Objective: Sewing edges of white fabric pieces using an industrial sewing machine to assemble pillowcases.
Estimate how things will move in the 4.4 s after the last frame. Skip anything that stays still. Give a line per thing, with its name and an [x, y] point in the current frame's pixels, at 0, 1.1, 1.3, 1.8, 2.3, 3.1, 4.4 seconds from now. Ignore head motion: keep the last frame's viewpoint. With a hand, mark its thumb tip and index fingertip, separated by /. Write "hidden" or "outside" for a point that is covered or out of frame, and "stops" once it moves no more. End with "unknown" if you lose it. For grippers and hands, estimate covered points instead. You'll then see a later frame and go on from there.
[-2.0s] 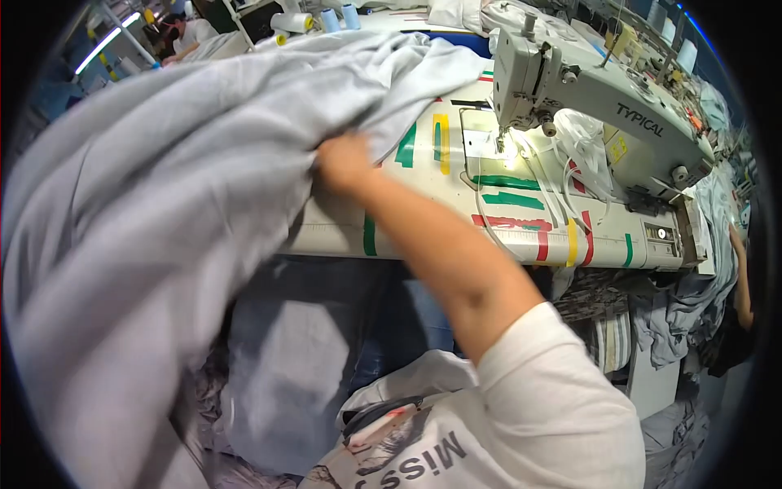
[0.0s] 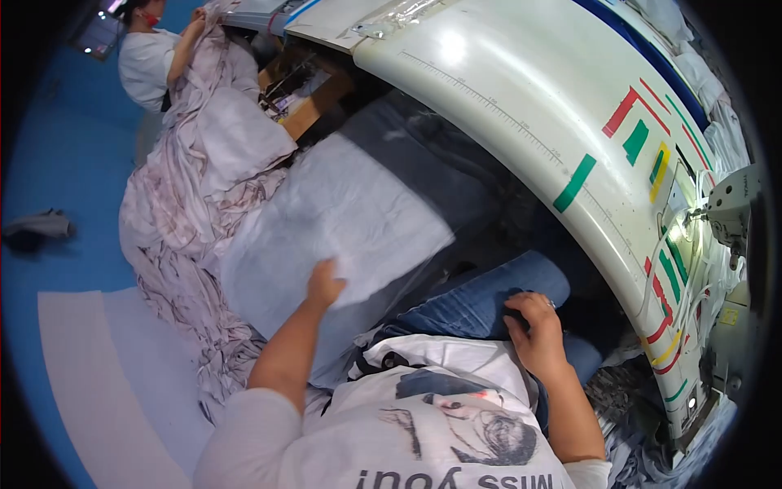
pale grey fabric cover with blue patterned edge: [336, 244] [351, 256] [341, 254] [352, 251] [361, 242] [358, 226] [367, 219]
bunch of white ribbon strips: [688, 287] hidden hidden hidden hidden [712, 291] [706, 303]
left hand: [343, 281]/[333, 260] [369, 291]/[370, 290] [374, 205]/[371, 197] [383, 194]/[380, 188] [360, 187]/[359, 185] [348, 184]/[344, 184] [350, 178]/[346, 178]
right hand: [511, 322]/[511, 307] [518, 313]/[518, 302] [515, 309]/[515, 300] [513, 307]/[514, 299] [555, 314]/[556, 304] [693, 302]/[701, 297] [698, 256]/[697, 257]

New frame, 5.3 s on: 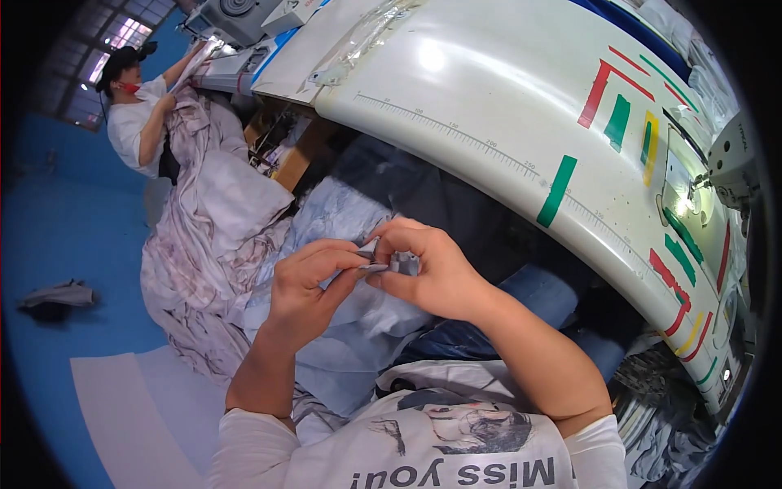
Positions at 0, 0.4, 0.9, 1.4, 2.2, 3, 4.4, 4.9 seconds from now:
pale grey fabric cover with blue patterned edge: [360, 312] [361, 302] [365, 314] [369, 313] [355, 315] [739, 342] [575, 287] [539, 281]
left hand: [357, 272]/[363, 260] [366, 257]/[367, 247] [397, 266]/[392, 256] [366, 332]/[364, 326] [332, 313]/[330, 312] unknown
right hand: [378, 280]/[384, 259] [391, 266]/[407, 266] [411, 277]/[417, 275] [571, 302]/[577, 299] [618, 291]/[620, 290] unknown

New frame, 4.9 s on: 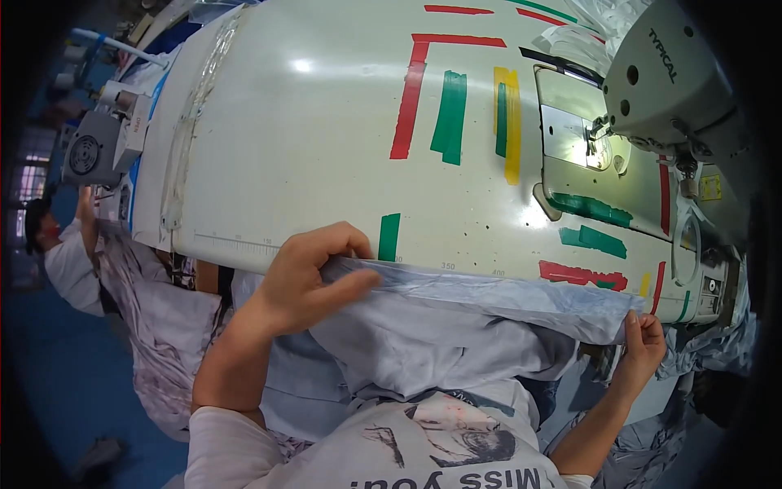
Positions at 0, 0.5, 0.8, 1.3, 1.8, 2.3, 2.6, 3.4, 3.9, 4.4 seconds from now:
pale grey fabric cover with blue patterned edge: [422, 336] [422, 332] [421, 338] [459, 330] [511, 339] [594, 299] [579, 283] [558, 274] [543, 271] [559, 261]
left hand: [359, 271]/[359, 262] [372, 261]/[372, 264] [384, 279]/[386, 272] [380, 255]/[368, 257] [359, 246]/[343, 254] [583, 201]/[578, 198] [578, 192]/[573, 188] [560, 158]/[559, 143] [552, 143]/[552, 132] [554, 141]/[561, 129]
right hand: [633, 312]/[636, 322] [634, 316]/[637, 324] [634, 315]/[637, 324] [629, 319]/[632, 327] [616, 311]/[619, 319] [702, 286]/[720, 275] [609, 216]/[618, 206] [601, 200]/[606, 183] [586, 182]/[588, 173] [600, 140]/[604, 120]

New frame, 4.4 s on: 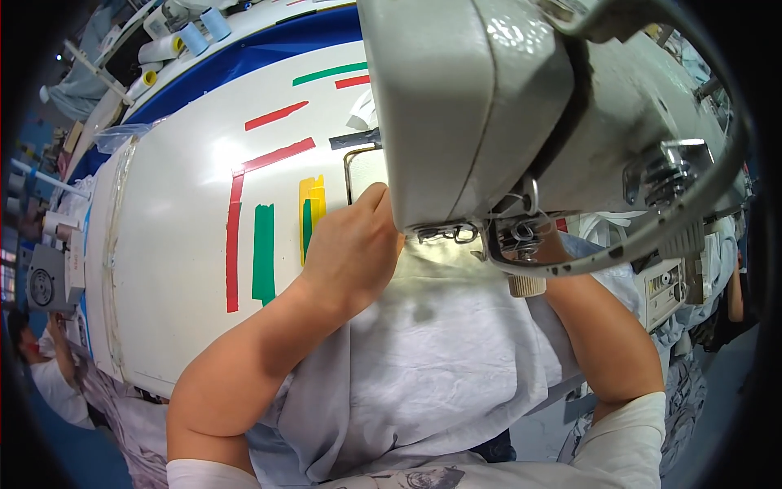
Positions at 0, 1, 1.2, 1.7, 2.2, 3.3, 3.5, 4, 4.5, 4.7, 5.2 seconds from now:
pale grey fabric cover with blue patterned edge: [422, 361] [432, 365] [427, 370] [423, 378] [429, 374] [417, 362] [405, 352] [395, 362] [298, 192] [245, 236] [277, 279]
left hand: [392, 230]/[394, 216] [420, 317]/[431, 250] [420, 317]/[434, 248] [429, 333]/[439, 264] [428, 335]/[441, 263] [290, 404]/[269, 385] [309, 444]/[285, 406] [164, 406]/[164, 393] unknown
right hand: [458, 200]/[456, 174] [489, 215]/[485, 186] [502, 225]/[501, 192] [504, 217]/[509, 188] [488, 248]/[506, 240] [534, 287]/[538, 260] [588, 349]/[585, 326] [584, 378]/[586, 374] [483, 446]/[480, 437] [444, 453]/[438, 448] [420, 464]/[411, 463]

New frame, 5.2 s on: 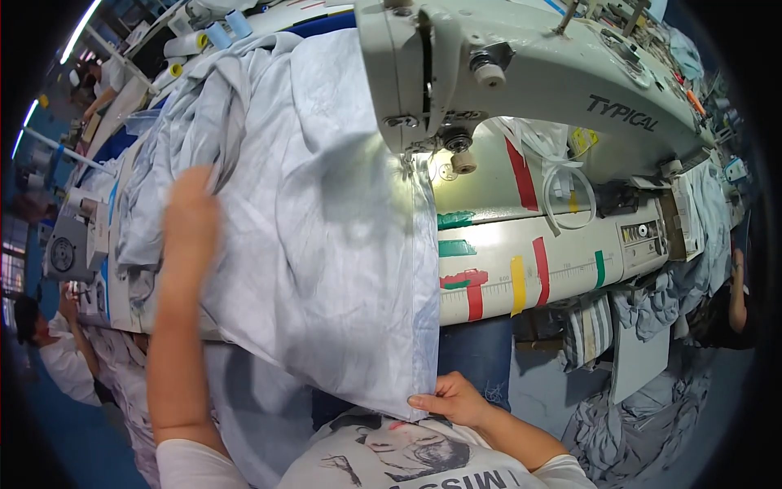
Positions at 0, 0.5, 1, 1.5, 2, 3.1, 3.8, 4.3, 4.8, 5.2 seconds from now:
pale grey fabric cover with blue patterned edge: [287, 214] [290, 213] [286, 212] [288, 258] [285, 228] [300, 158] [282, 143] [276, 128] [274, 121] [258, 129]
left hand: [220, 207]/[221, 189] [399, 290]/[422, 236] [360, 251]/[366, 200] [394, 381]/[402, 359] [401, 393]/[419, 365] [403, 79]/[408, 61] [388, 284]/[404, 234] [380, 246]/[394, 201] [363, 217]/[379, 174] [241, 198]/[253, 178]
right hand: [411, 402]/[403, 403] [441, 405]/[435, 405] [417, 390]/[410, 391] [412, 375]/[400, 380] [435, 373]/[419, 357] [436, 303]/[408, 280] [423, 275]/[415, 249] [414, 245]/[413, 208] [407, 238]/[409, 192] [449, 219]/[445, 182]

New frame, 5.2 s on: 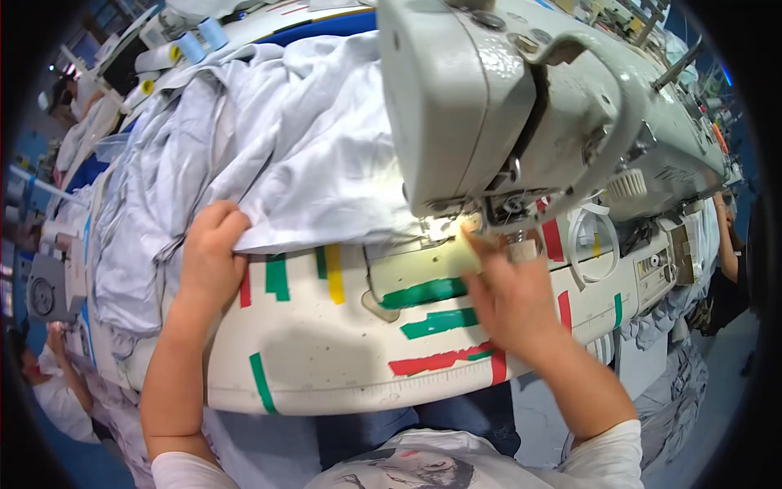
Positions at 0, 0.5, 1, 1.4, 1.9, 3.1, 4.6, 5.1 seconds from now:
pale grey fabric cover with blue patterned edge: [250, 165] [249, 223] [287, 244] [275, 254] [274, 286] [257, 279] [254, 265] [254, 265]
bunch of white ribbon strips: [574, 190] [574, 190] [574, 190] [574, 190] [574, 190] [574, 190] [571, 174] [583, 204]
single white ribbon strip: hidden hidden hidden hidden hidden hidden [602, 237] [486, 233]
left hand: [235, 248]/[248, 226] [268, 457]/[271, 444] [286, 212]/[280, 191] [179, 306]/[180, 310] [319, 413]/[329, 394] [420, 321]/[442, 268] [528, 159]/[515, 119] [504, 370]/[532, 340]
right hand: [475, 271]/[472, 232] [377, 390]/[348, 370] [450, 450]/[446, 444] [427, 456]/[419, 451] [442, 465]/[430, 455] [468, 433]/[456, 419] [613, 278]/[614, 272] [531, 405]/[532, 397]

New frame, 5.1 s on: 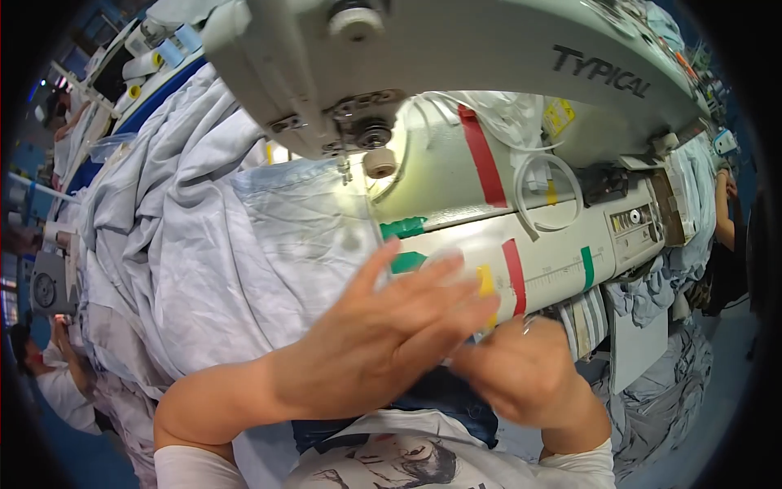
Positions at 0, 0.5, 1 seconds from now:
single white ribbon strip: [397, 177] [390, 195] [406, 189]
left hand: [427, 321]/[454, 286] [330, 217]/[331, 211] [335, 221]/[333, 213]
right hand: [472, 367]/[465, 355] [444, 195]/[433, 183] [583, 209]/[568, 187]

